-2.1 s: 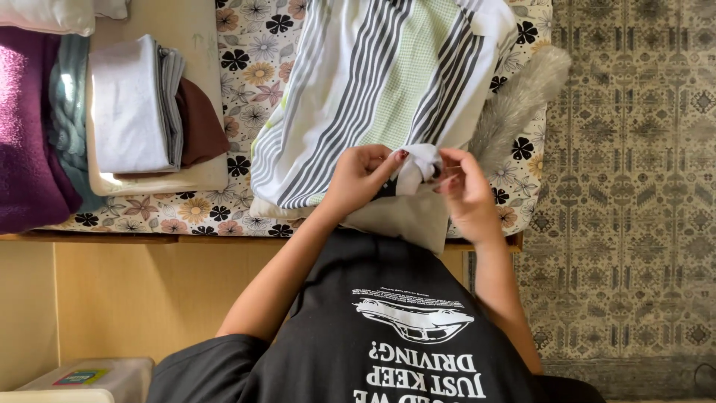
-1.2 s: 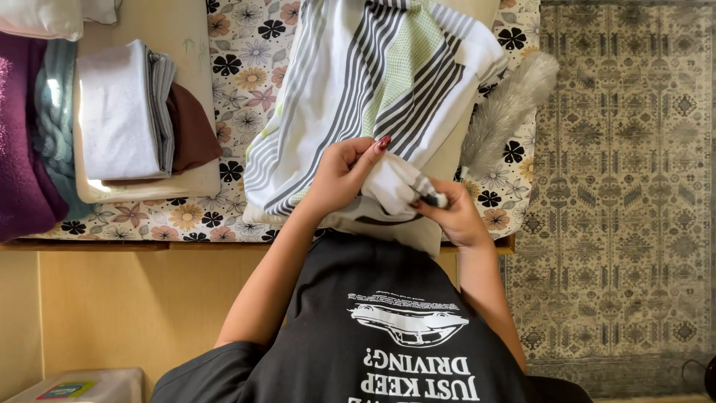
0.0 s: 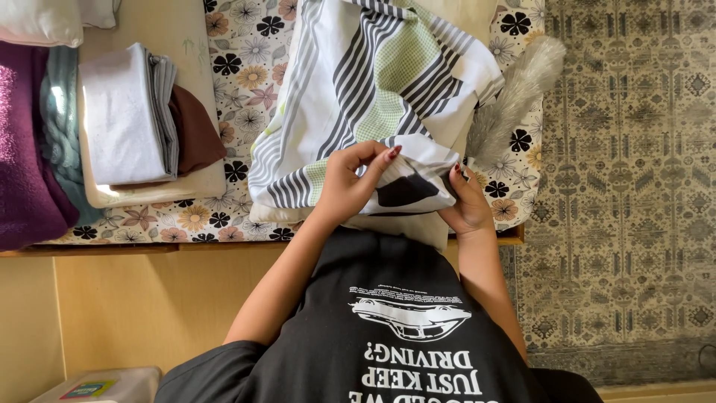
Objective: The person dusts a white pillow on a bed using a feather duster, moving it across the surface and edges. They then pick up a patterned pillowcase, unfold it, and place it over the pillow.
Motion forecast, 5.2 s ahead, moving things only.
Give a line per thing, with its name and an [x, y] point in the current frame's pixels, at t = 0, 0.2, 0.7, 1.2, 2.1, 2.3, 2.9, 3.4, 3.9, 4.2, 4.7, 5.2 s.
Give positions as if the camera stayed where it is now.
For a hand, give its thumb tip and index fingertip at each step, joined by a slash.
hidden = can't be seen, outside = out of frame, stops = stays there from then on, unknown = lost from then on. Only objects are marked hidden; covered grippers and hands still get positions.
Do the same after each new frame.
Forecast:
striped patterned pillowcase: [378, 106] [378, 106] [377, 104] [383, 106] [386, 110] [385, 111] [428, 117] [415, 122] [394, 90] outside outside outside
left hand: [394, 159]/[392, 160] [385, 150]/[388, 157] [394, 165]/[392, 157] [414, 190]/[415, 184] [398, 180]/[399, 155] [403, 176]/[408, 155] [319, 164]/[308, 148] [267, 211]/[266, 198] [199, 84]/[197, 89] outside [227, 81]/[252, 77] [259, 181]/[281, 158]
right hand: [454, 173]/[435, 158] [454, 166]/[441, 152] [453, 169]/[434, 149] [430, 172]/[423, 164] [446, 157]/[450, 143] [450, 172]/[446, 187] [681, 220]/[672, 212] [616, 190]/[608, 186] [542, 118]/[526, 107] outside [494, 130]/[474, 128] [473, 193]/[459, 191]

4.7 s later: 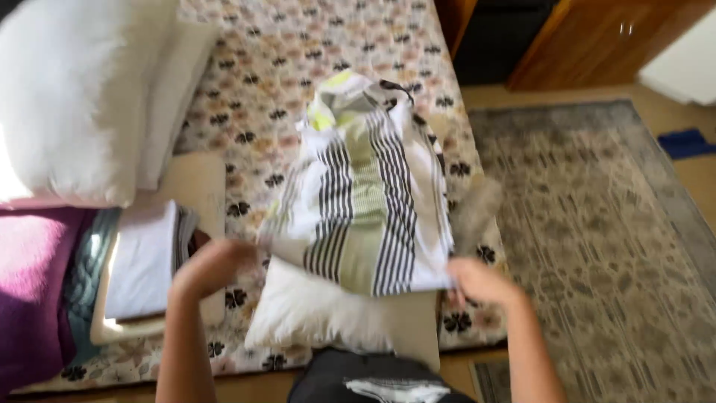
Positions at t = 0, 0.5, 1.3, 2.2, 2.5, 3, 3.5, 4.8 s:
striped patterned pillowcase: [364, 196] [362, 192] [357, 286] [357, 287] [361, 302] [343, 300] [356, 253] [346, 276]
left hand: [241, 260]/[261, 255] [259, 342]/[280, 319] [309, 356]/[294, 307] [212, 276]/[210, 246] [246, 299]/[255, 290] [153, 319]/[158, 280] [225, 169]/[231, 145] [278, 369]/[288, 367]
right hand: [454, 275]/[439, 275] [455, 333]/[443, 333] [438, 340]/[438, 317] [529, 257]/[529, 242] [504, 318]/[491, 297] [535, 331]/[517, 288] [507, 211]/[500, 197] [436, 275]/[436, 272]

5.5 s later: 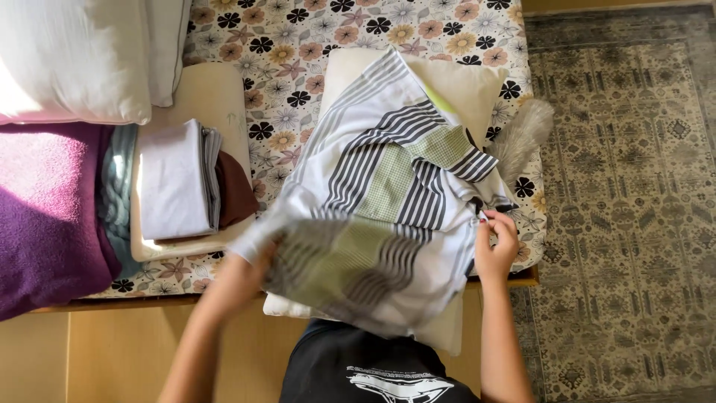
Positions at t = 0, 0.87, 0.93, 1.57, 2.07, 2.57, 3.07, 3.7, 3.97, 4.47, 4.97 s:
striped patterned pillowcase: [380, 201] [373, 149] [372, 155] [392, 60] [384, 39] [381, 72] [369, 75] [373, 82] [386, 102] [381, 117] outside
left hand: [275, 249]/[290, 219] [308, 33]/[316, 16] [301, 76]/[309, 67] [331, 54]/[334, 51] [372, 74]/[326, 31] [361, 159]/[361, 152] [363, 149]/[350, 148] [341, 97]/[348, 105] [405, 190]/[402, 183] [285, 159]/[288, 160] outside
right hand: [484, 224]/[482, 229] [462, 175]/[479, 162] [452, 174]/[468, 164] [500, 45]/[480, 40] [388, 148]/[369, 147] [376, 194]/[363, 182] [378, 160]/[367, 135] [361, 196]/[366, 195] [408, 149]/[404, 138] [455, 99]/[456, 95] outside

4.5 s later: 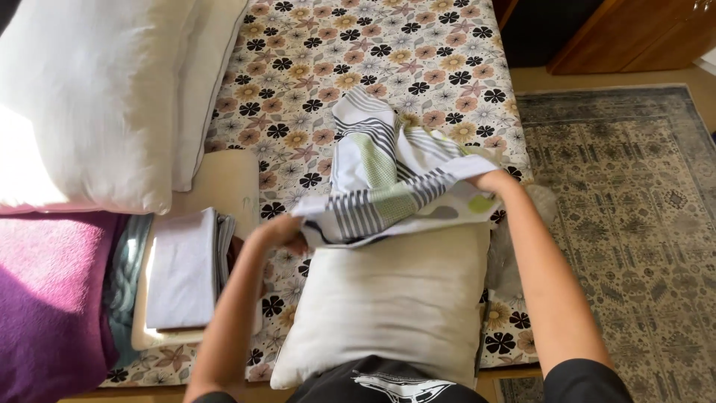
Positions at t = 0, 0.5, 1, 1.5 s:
striped patterned pillowcase: [392, 185] [402, 61] [406, 122] [417, 147]
left hand: [302, 228]/[304, 229] [287, 13]/[294, 34] [327, 122]/[341, 119] [348, 162]/[350, 160]
right hand: [460, 165]/[460, 160] [605, 9]/[590, 19] [488, 127]/[478, 135] [500, 160]/[488, 161]

